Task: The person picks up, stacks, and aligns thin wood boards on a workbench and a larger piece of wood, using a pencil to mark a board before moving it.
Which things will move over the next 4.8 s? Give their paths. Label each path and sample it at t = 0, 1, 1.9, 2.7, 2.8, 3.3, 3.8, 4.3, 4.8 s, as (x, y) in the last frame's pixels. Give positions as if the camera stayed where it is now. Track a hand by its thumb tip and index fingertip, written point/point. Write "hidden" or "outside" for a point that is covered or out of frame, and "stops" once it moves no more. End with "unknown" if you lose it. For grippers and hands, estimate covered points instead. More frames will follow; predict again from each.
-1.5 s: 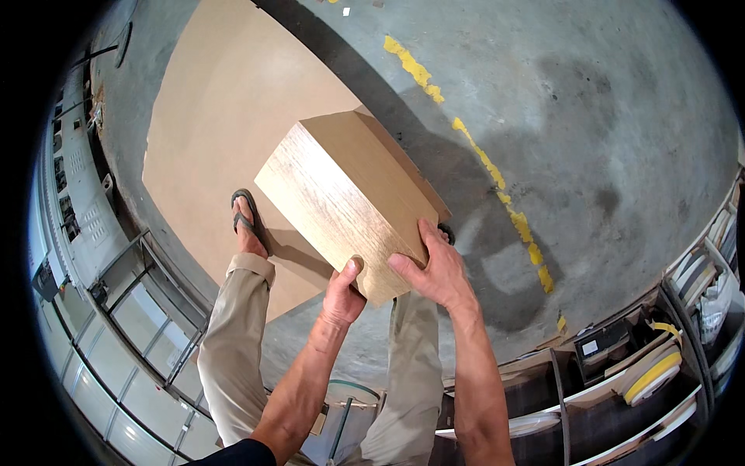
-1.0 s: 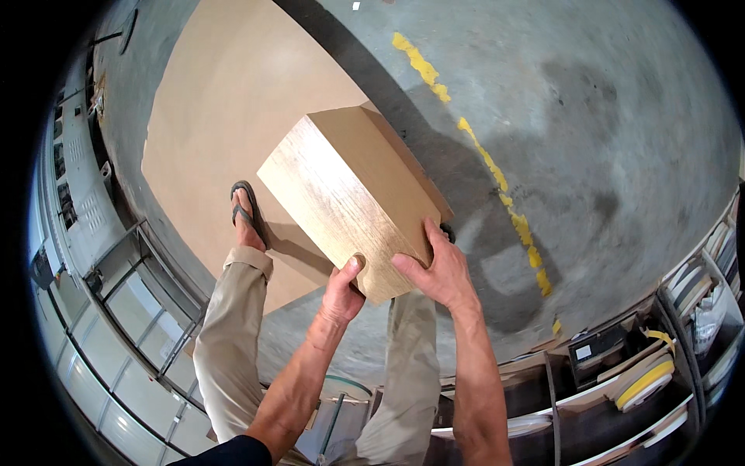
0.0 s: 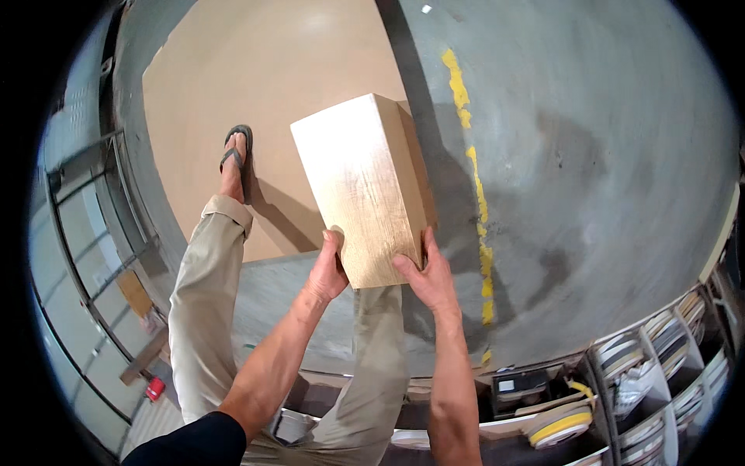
tall stack of wood boards: (367, 189) (390, 181) stops
left hand: (329, 229)/(358, 225) (387, 229)/(391, 214) (424, 263)/(403, 214) (412, 229)/(414, 225) (412, 228)/(414, 225) (411, 230)/(409, 224) (409, 240)/(405, 232) (407, 249)/(396, 231) (406, 251)/(397, 246)
right hand: (392, 260)/(431, 230) (506, 211)/(494, 201) (522, 217)/(515, 197) unknown

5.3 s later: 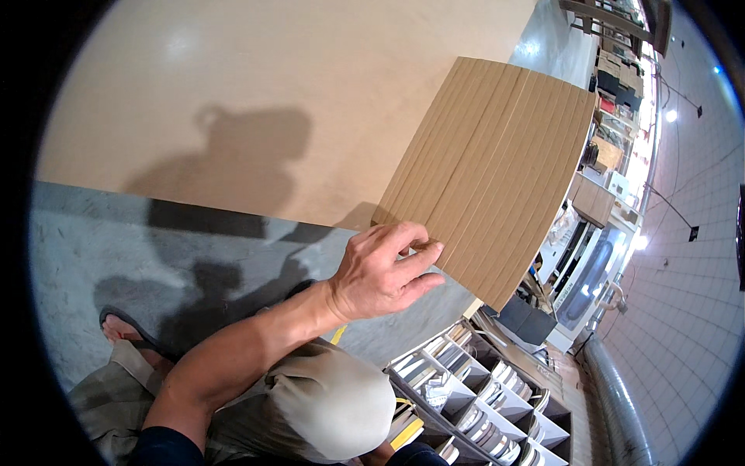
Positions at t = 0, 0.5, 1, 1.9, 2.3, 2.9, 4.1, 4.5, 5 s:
tall stack of wood boards: (490, 176) (490, 176) (490, 176) (490, 176) (481, 192) (483, 193) (481, 187) (479, 169) (479, 169)
left hand: (432, 283)/(439, 251) (436, 278)/(453, 261) (435, 283)/(465, 274) (378, 245)/(394, 205) (384, 230)/(402, 201) (389, 227)/(394, 221) (396, 228)/(392, 224) (418, 121)/(379, 75) outside/(130, 463)

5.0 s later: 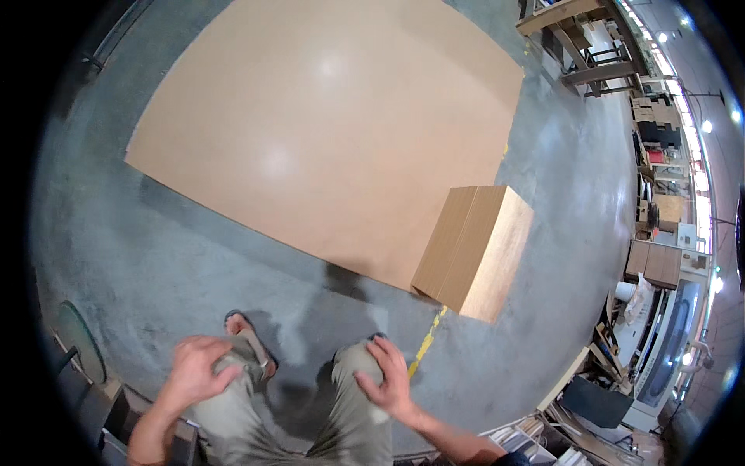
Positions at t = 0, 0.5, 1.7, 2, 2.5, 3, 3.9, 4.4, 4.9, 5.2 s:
left hand: (242, 373)/(233, 351) (232, 410)/(229, 403) unknown
right hand: (361, 372)/(371, 348) (306, 390)/(320, 370) unknown

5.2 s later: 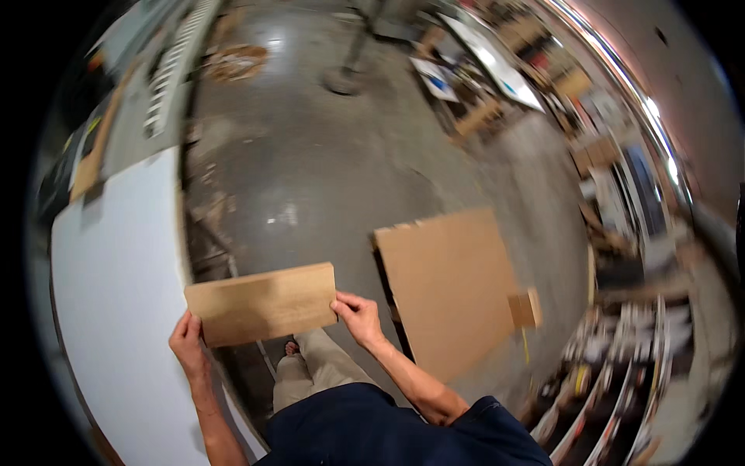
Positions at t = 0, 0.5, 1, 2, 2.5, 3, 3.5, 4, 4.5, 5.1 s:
small bundle of wood boards: (263, 304) (444, 367) (495, 361) (534, 312) (535, 308) (539, 307) (538, 306) (535, 307) stops
left hand: (194, 318)/(194, 307) (401, 330)/(401, 321) (471, 330)/(467, 326) (521, 289)/(519, 289) (524, 286)/(521, 285) (518, 299)/(528, 289) (519, 293)/(526, 289) (524, 290)/(515, 291) stops
right hand: (334, 304)/(334, 293) (445, 396)/(445, 392) (485, 394)/(484, 392) (528, 334)/(525, 335) (528, 328)/(526, 329) (528, 329)/(534, 329) (525, 331)/(535, 326) (533, 328)/(527, 329) stops

